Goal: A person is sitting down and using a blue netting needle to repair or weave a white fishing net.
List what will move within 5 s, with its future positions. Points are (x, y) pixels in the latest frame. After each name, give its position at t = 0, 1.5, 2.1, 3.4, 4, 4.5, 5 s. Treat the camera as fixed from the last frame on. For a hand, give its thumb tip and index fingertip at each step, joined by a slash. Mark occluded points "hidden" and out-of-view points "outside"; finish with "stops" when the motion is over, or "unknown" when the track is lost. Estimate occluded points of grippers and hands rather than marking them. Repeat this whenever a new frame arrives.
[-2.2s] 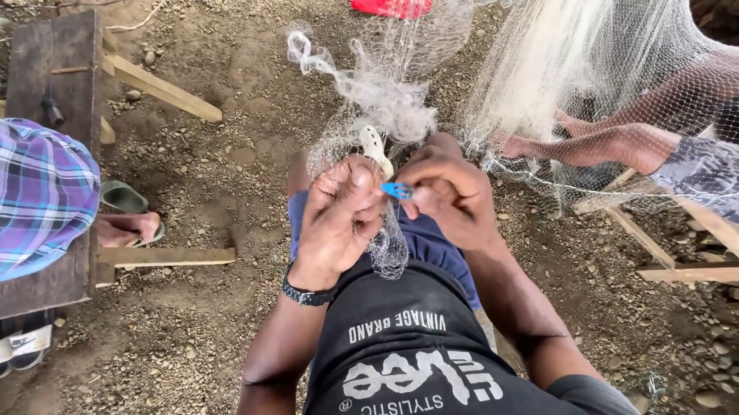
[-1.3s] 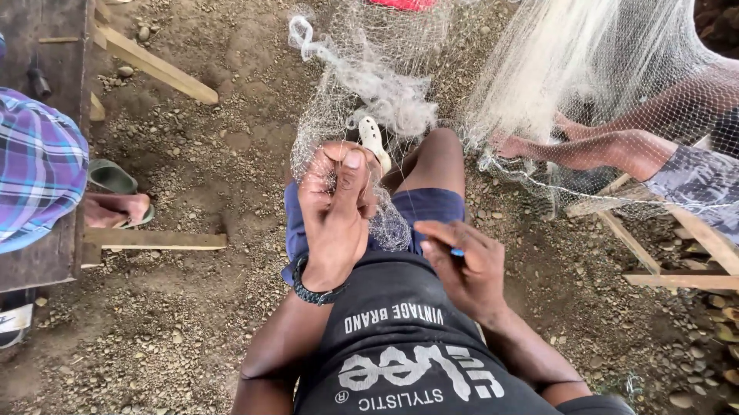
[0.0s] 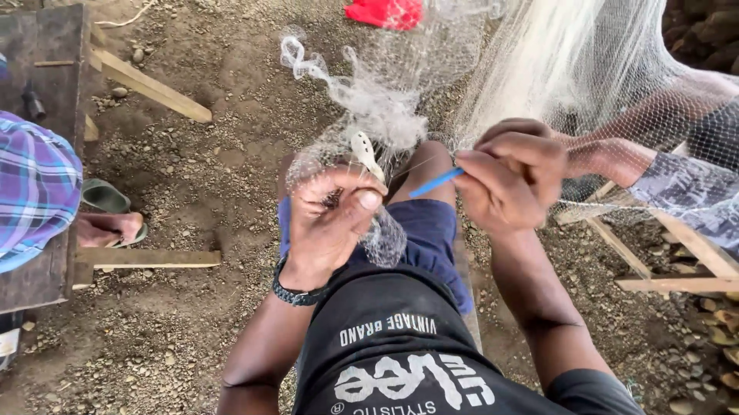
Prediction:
blue netting needle: (439, 182) (601, 226) (624, 211) (410, 203) (417, 180) (371, 190) (407, 235)
white fishing net: (344, 144) (345, 141) (344, 144) (338, 135) (322, 139) (317, 146) (327, 151)
left hand: (374, 200)/(377, 188) (397, 197)/(398, 182) (357, 185)/(363, 167) (324, 141)/(345, 156) (343, 168)/(354, 156) (346, 184)/(358, 172) (368, 187)/(368, 171)
right hand: (453, 170)/(463, 161) (588, 215)/(560, 202) (627, 247)/(613, 221) (392, 201)/(393, 199) (381, 174)/(373, 171) (383, 177)/(372, 162) (393, 240)/(377, 218)

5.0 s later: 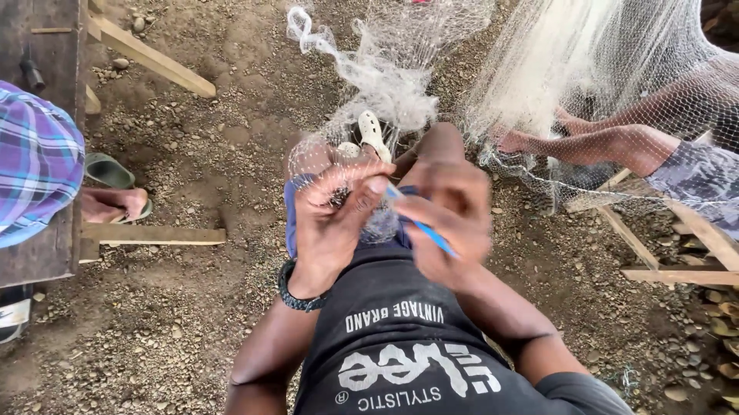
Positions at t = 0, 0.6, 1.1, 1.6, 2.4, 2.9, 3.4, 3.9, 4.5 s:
blue netting needle: (423, 226) (624, 173) (539, 177) (526, 204) (483, 209) (455, 206) (448, 197) (476, 189) (474, 259)
white fishing net: (338, 133) (327, 132) (318, 132) (319, 129) (323, 102) (291, 95) (286, 97) (284, 100) (287, 115)
left hand: (381, 172)/(382, 155) (377, 206)/(372, 178) (361, 193)/(369, 167) (367, 178)/(364, 150) (338, 155)/(335, 116) (306, 153)/(298, 115) (306, 157)/(296, 120) (300, 161)/(287, 130) (324, 162)/(315, 142)
right hand: (408, 231)/(391, 207) (652, 175)/(617, 168) (531, 191)/(534, 174) (515, 210)/(498, 211) (472, 225)/(463, 207) (453, 223)/(459, 197) (446, 200)/(445, 192) (461, 194)/(455, 186) (461, 264)/(445, 254)

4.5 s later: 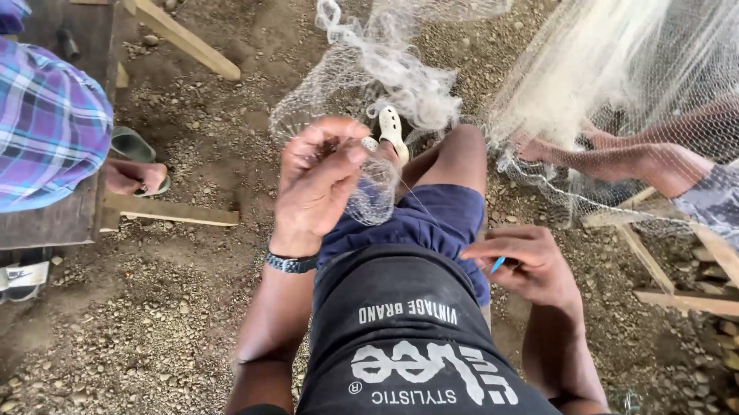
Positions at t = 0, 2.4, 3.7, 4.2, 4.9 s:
blue netting needle: (498, 264) outside (480, 290) (712, 205) (654, 179)
white fishing net: (329, 104) (357, 116) (375, 113) (360, 108) (356, 109)
left hand: (360, 153)/(355, 132) (415, 167)/(418, 155) (405, 178)/(408, 171) (394, 173)/(394, 158) (390, 168)/(396, 159)
right hand: (484, 268)/(469, 257) (689, 57)/(675, 51) (464, 289)/(444, 285) (643, 174)/(638, 171) (601, 157)/(600, 157)

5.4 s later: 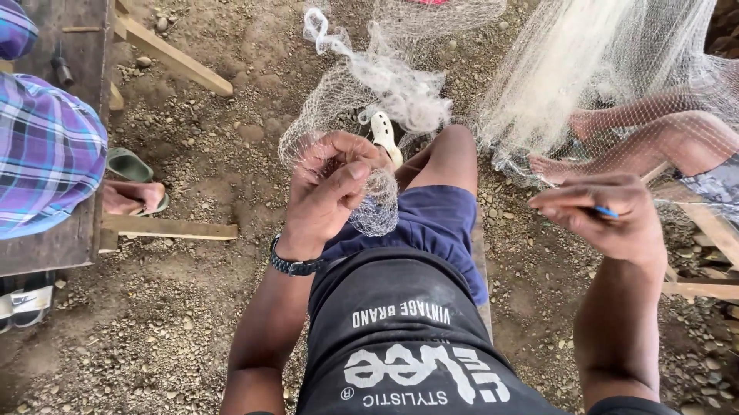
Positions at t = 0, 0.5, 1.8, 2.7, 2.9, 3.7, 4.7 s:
blue netting needle: (605, 212) (412, 371) (395, 181) (389, 176) (389, 176) (384, 167) (526, 209)
white fishing net: (329, 118) (345, 116) (334, 119) (327, 120) (326, 120) (323, 120) (315, 128)
left hand: (358, 167)/(367, 163) (394, 180)/(395, 161) (362, 158)/(379, 155) (360, 154)/(382, 146) (361, 155)/(385, 147) (367, 159)/(387, 149) (377, 185)/(377, 165)
right hand: (561, 216)/(559, 218) (423, 406)/(347, 322) (411, 189)/(406, 176) (407, 182)/(401, 170) (409, 185)/(402, 171) (471, 208)/(468, 160) (523, 209)/(501, 179)

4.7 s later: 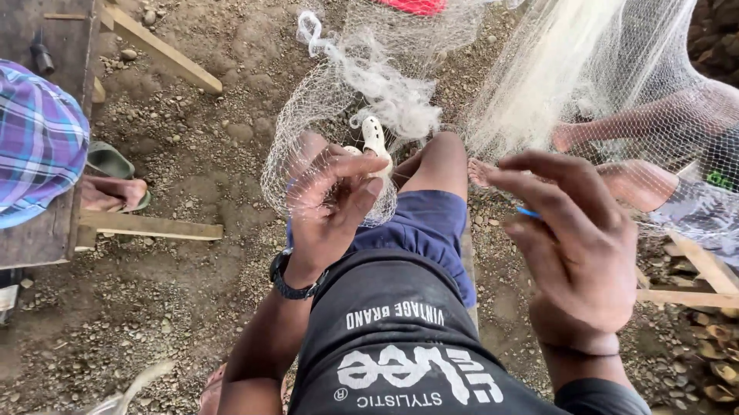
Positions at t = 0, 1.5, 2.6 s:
blue netting needle: (528, 212) (724, 339) (517, 189)
white fishing net: (320, 127) (334, 129) (359, 132)
left hand: (380, 186)/(380, 166) (342, 165)/(379, 171) (412, 175)/(412, 167)
right hand: (525, 212)/(503, 183) (651, 305)/(632, 284) (461, 177)/(457, 168)

